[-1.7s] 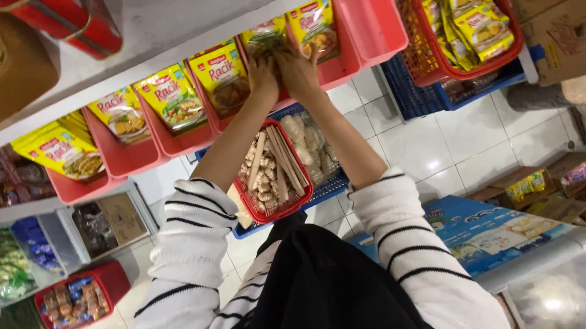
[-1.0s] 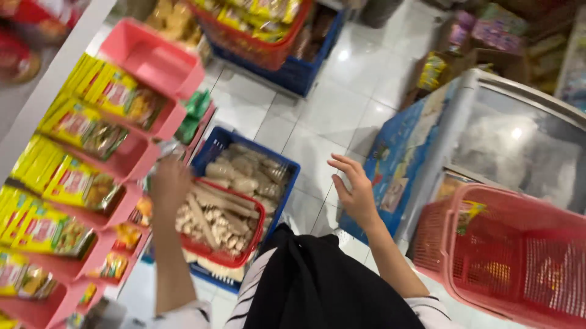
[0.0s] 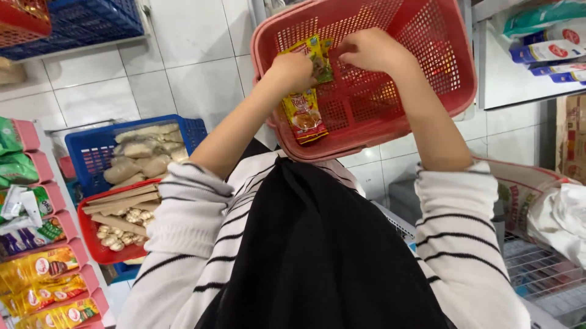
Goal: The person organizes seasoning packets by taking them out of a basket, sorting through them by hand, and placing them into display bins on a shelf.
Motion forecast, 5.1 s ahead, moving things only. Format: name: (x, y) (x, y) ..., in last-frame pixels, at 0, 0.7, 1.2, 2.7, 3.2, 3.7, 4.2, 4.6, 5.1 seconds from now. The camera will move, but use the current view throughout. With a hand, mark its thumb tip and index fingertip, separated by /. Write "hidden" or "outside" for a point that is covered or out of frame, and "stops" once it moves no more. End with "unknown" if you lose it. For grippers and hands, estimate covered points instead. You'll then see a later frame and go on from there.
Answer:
yellow Racik sayur lodeh packet: (309, 58) (348, 52) (351, 50) outside outside outside outside stops
left hand: (311, 83)/(302, 76) (330, 54)/(314, 28) (329, 71)/(332, 56) outside outside outside outside (187, 162)/(182, 144) (337, 118)/(345, 110)
right hand: (343, 58)/(342, 47) (360, 58)/(360, 50) (368, 58)/(381, 34) outside outside outside (69, 151)/(41, 141) (232, 140)/(220, 127) (356, 106)/(353, 89)

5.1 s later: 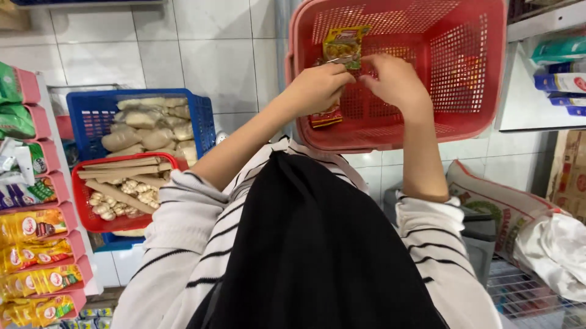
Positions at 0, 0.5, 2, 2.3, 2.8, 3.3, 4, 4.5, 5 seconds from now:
yellow-red Racik nasi goreng packet: (325, 112) (325, 100) (193, 160) (113, 171) (38, 211) (44, 205) outside hidden hidden
left hand: (339, 89)/(349, 82) (324, 99)/(321, 97) (192, 180)/(205, 162) (109, 186)/(133, 167) (24, 230)/(46, 202) (37, 218)/(55, 190) outside outside outside
right hand: (362, 80)/(362, 62) (327, 107)/(334, 90) (202, 173)/(199, 159) (136, 193)/(127, 180) (20, 255)/outside (27, 209)/(28, 203) outside outside outside

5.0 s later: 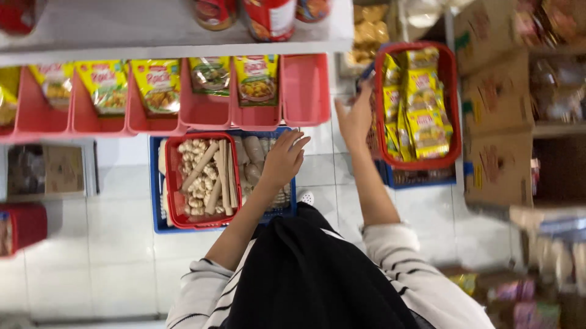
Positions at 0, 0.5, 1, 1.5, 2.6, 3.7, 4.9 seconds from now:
yellow-red Racik nasi goreng packet: hidden hidden hidden outside outside (245, 277) hidden
left hand: (301, 152)/(307, 138) (269, 224)/(277, 219) outside outside outside (237, 250)/(260, 250) (315, 149)/(318, 140)
right hand: (337, 102)/(362, 83) (316, 253)/(328, 250) outside outside outside (269, 271)/(286, 252) (314, 76)/(313, 73)

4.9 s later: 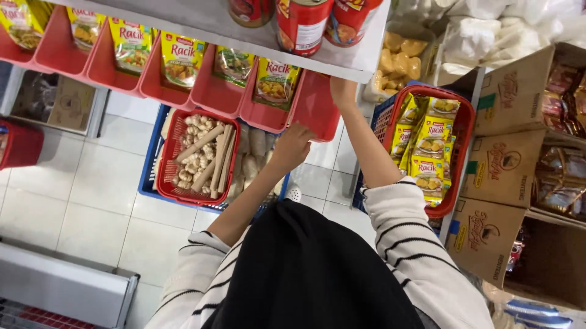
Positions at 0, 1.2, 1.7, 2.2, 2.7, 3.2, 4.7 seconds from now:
yellow-red Racik nasi goreng packet: outside outside outside outside outside (249, 328) outside
left hand: (307, 144)/(312, 135) (226, 235)/(239, 232) (203, 325)/(215, 328) outside outside/(262, 326) outside outside
right hand: (332, 68)/(333, 66) (262, 268)/(274, 265) outside outside (266, 325)/(274, 322) outside/(274, 323) outside

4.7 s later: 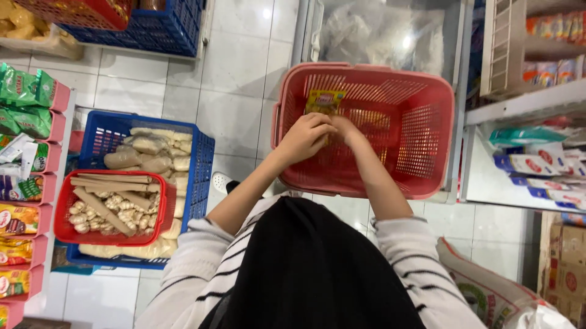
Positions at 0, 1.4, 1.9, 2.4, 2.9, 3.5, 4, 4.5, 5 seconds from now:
yellow-red Racik nasi goreng packet: (328, 137) (73, 119) outside outside outside outside stops
left hand: (325, 138)/(333, 131) (90, 106)/(123, 93) outside outside outside outside (103, 129)/(102, 115) (200, 161)/(204, 150) (357, 131)/(362, 121)
right hand: (323, 129)/(320, 120) (132, 100)/(121, 74) (30, 2)/outside outside outside outside (151, 105)/(150, 88) (230, 141)/(234, 125) (378, 122)/(379, 110)

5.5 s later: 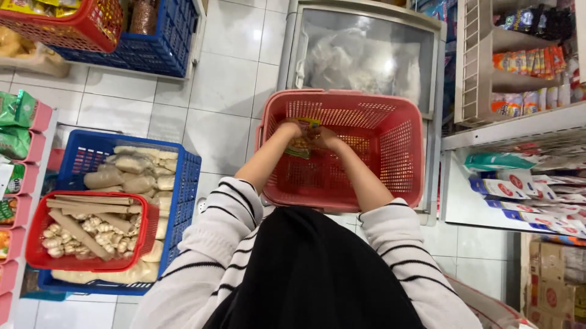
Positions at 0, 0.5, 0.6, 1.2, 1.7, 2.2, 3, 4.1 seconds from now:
yellow-green Racik sayur asem packet: (303, 136) (333, 109) (309, 131) (136, 107) (51, 98) outside outside outside
left hand: (313, 142)/(300, 130) (297, 144)/(282, 110) (285, 155)/(276, 119) (135, 134)/(147, 119) (35, 128)/(56, 109) (41, 21)/(48, 6) outside outside
right hand: (303, 143)/(303, 136) (330, 138)/(334, 131) (315, 153)/(319, 148) (94, 161)/(70, 136) (47, 94)/(25, 59) outside outside outside

